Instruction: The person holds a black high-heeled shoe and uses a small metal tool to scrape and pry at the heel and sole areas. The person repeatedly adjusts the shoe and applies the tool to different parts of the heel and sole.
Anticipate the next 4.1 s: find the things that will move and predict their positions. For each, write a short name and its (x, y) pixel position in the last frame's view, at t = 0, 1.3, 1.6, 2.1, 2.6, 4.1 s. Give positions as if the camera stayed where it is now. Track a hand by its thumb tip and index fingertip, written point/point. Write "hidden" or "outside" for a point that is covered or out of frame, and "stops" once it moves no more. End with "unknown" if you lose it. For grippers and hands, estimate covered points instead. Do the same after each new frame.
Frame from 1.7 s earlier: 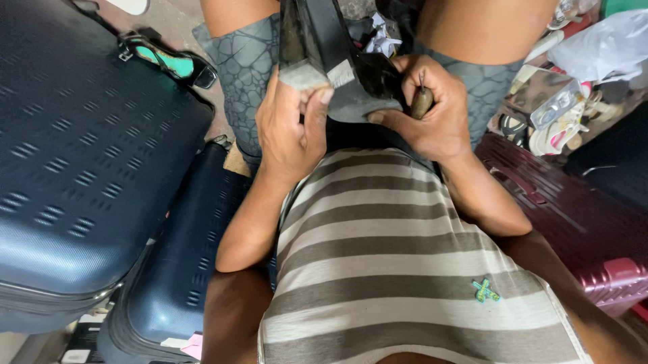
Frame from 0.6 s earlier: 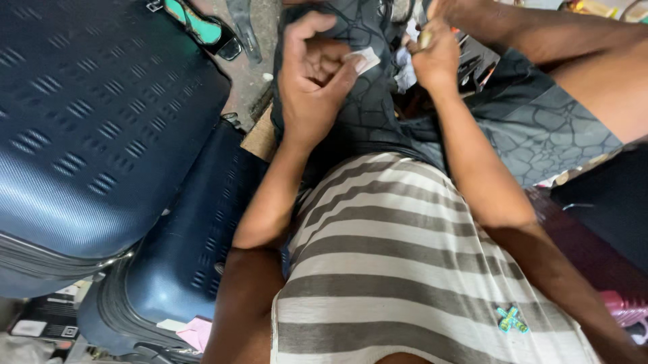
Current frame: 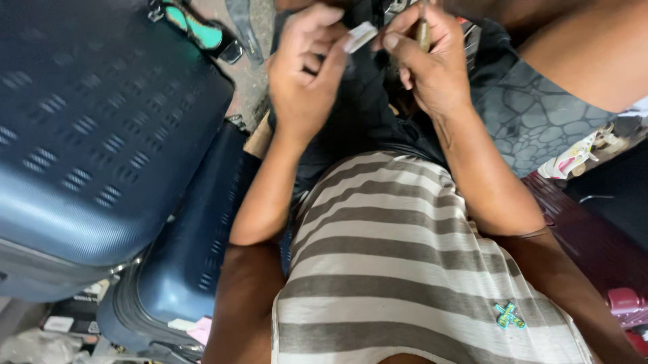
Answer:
black heeled sandal with green insole: (197, 30) (185, 22) (176, 21) (191, 10) (301, 75) (337, 80)
metal awl with wooden handle: (423, 30) (403, 1) outside (437, 25) (370, 70) hidden
small white paper label: (359, 37) (367, 13) (368, 8) (401, 53) hidden (339, 36)
left hand: (344, 39)/(331, 10) (200, 6)/(158, 22) outside/(143, 5) outside (266, 53)/(309, 26) (295, 32)/(307, 11)
right hand: (386, 33)/(389, 31) (377, 10)/(379, 10) (377, 5)/(379, 10) (413, 39)/(405, 42) (350, 91)/(363, 88) (407, 72)/(407, 76)

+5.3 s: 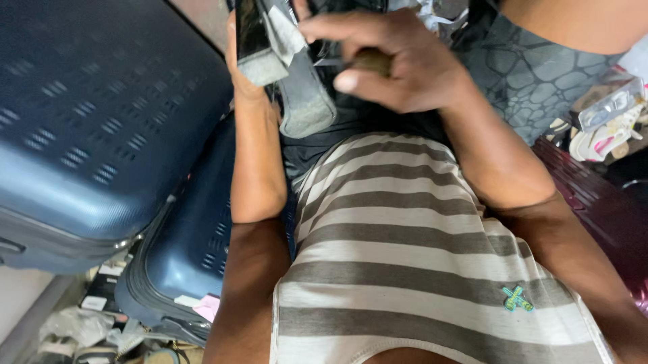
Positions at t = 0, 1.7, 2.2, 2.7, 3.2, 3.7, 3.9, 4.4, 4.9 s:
glossy black high-heeled shoe: hidden hidden outside (393, 35) outside hidden hidden hidden hidden
black heeled sandal with green insole: (286, 66) (207, 36) hidden hidden hidden (201, 6) stops
metal awl with wooden handle: (371, 61) (572, 36) (599, 43) (628, 51) outside outside (596, 45) (570, 41) (599, 33)
left hand: (230, 5)/outside (207, 2)/outside unknown
right hand: (338, 78)/(310, 31) (610, 11)/(589, 35) (614, 3)/(588, 14) outside/(627, 16) outside outside (630, 36)/(586, 23) (521, 72)/(550, 10) (531, 17)/outside

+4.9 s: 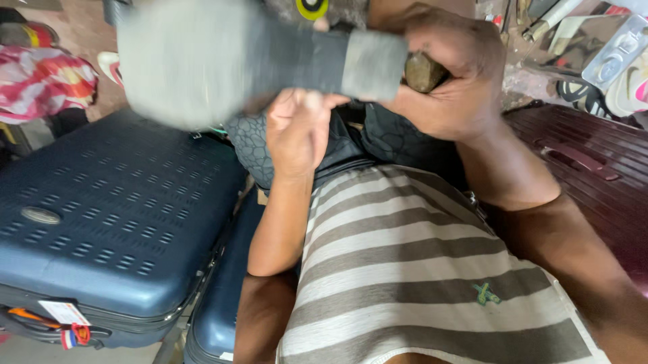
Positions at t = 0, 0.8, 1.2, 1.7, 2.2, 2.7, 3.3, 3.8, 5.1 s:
glossy black high-heeled shoe: hidden hidden outside (421, 9) outside outside outside (386, 15) (417, 18)
metal awl with wooden handle: (423, 71) (420, 98) (418, 110) (400, 103) (401, 99) hidden hidden (465, 85) hidden
left hand: (314, 94)/(315, 77) (338, 98)/(341, 71) (337, 101)/(313, 71) (331, 106)/(313, 86) (334, 102)/(318, 82) (350, 99)/(336, 65) (391, 59)/(388, 39) (386, 55)/(383, 34) (394, 47)/(397, 38)

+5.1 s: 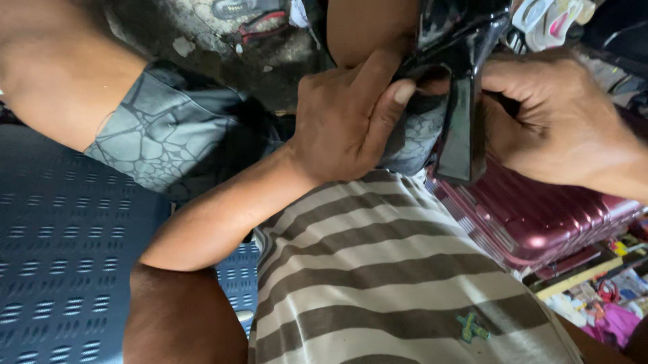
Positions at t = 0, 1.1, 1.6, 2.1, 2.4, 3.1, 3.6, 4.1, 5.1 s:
glossy black high-heeled shoe: (451, 66) (450, 66) (451, 62) (449, 59) (447, 56) (442, 56) (447, 59) (447, 88) (417, 110)
metal awl with wooden handle: hidden hidden hidden hidden hidden (433, 66) (434, 69) (487, 88) (476, 97)
left hand: (404, 85)/(401, 63) (402, 74)/(400, 49) (402, 76)/(407, 47) (398, 81)/(401, 56) (399, 75)/(396, 53) (379, 69)/(385, 19) (395, 63)/(392, 14) (408, 83)/(389, 61) (400, 87)/(376, 63)
right hand: (481, 103)/(441, 87) (486, 90)/(443, 80) (449, 92)/(424, 74) (468, 95)/(434, 86) (461, 109)/(448, 85) (464, 83)/(439, 74) (449, 86)/(446, 71) (463, 90)/(441, 81) (473, 120)/(471, 124)

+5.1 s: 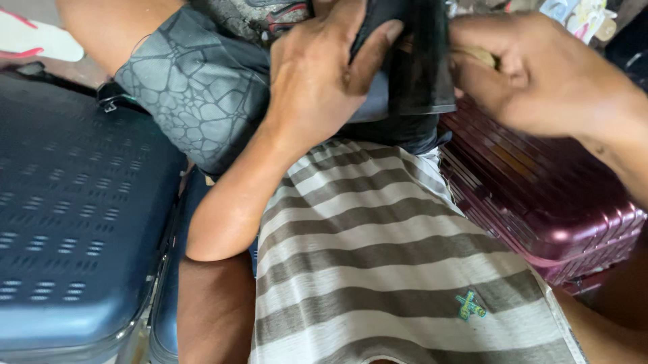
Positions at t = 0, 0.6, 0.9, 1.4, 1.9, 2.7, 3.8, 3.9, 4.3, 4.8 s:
glossy black high-heeled shoe: (407, 51) (300, 55) (296, 52) (282, 52) (292, 47) (378, 32) outside outside outside outside
metal awl with wooden handle: (468, 55) (435, 83) (402, 101) (390, 106) (401, 95) (450, 68) hidden hidden hidden (416, 41)
left hand: (391, 23)/outside (299, 49)/outside (281, 55)/outside (252, 45)/outside (281, 46)/outside (348, 6)/(346, 5) outside outside outside outside
right hand: (465, 79)/(463, 84) (429, 98)/(404, 61) (399, 112)/(371, 71) (389, 114)/(354, 71) (394, 104)/(366, 59) (437, 67)/(439, 53) (445, 74)/(414, 31) (442, 70)/(412, 24) (420, 79)/(406, 17) (438, 72)/(417, 37)

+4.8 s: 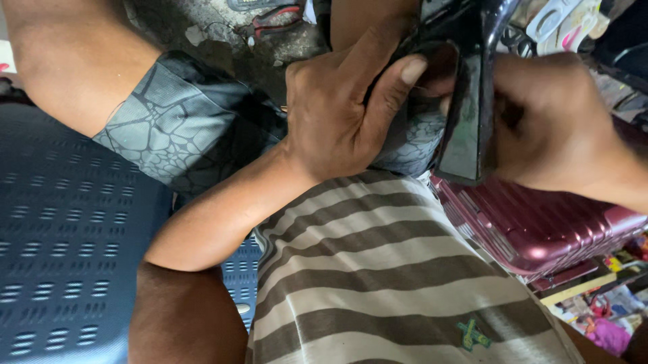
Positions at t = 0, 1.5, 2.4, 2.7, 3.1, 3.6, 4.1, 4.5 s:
glossy black high-heeled shoe: (458, 63) (415, 104) (291, 110) (317, 137) (306, 145) (314, 139) (340, 135) (424, 117)
metal awl with wooden handle: (437, 93) hidden (499, 148) (432, 183) (415, 189) (413, 179) (418, 163) (459, 130)
left hand: (404, 68)/(403, 34) (400, 94)/(365, 95) (281, 76)/(280, 52) (298, 142)/(312, 92) (309, 161)/(305, 82) (320, 160)/(313, 80) (331, 122)/(340, 76) (402, 101)/(388, 66)
right hand: (461, 125)/(440, 90) (444, 114)/(411, 102) (490, 157)/(462, 136) (427, 198)/(398, 171) (411, 200)/(380, 169) (412, 189)/(382, 158) (423, 173)/(397, 146) (470, 131)/(450, 124)

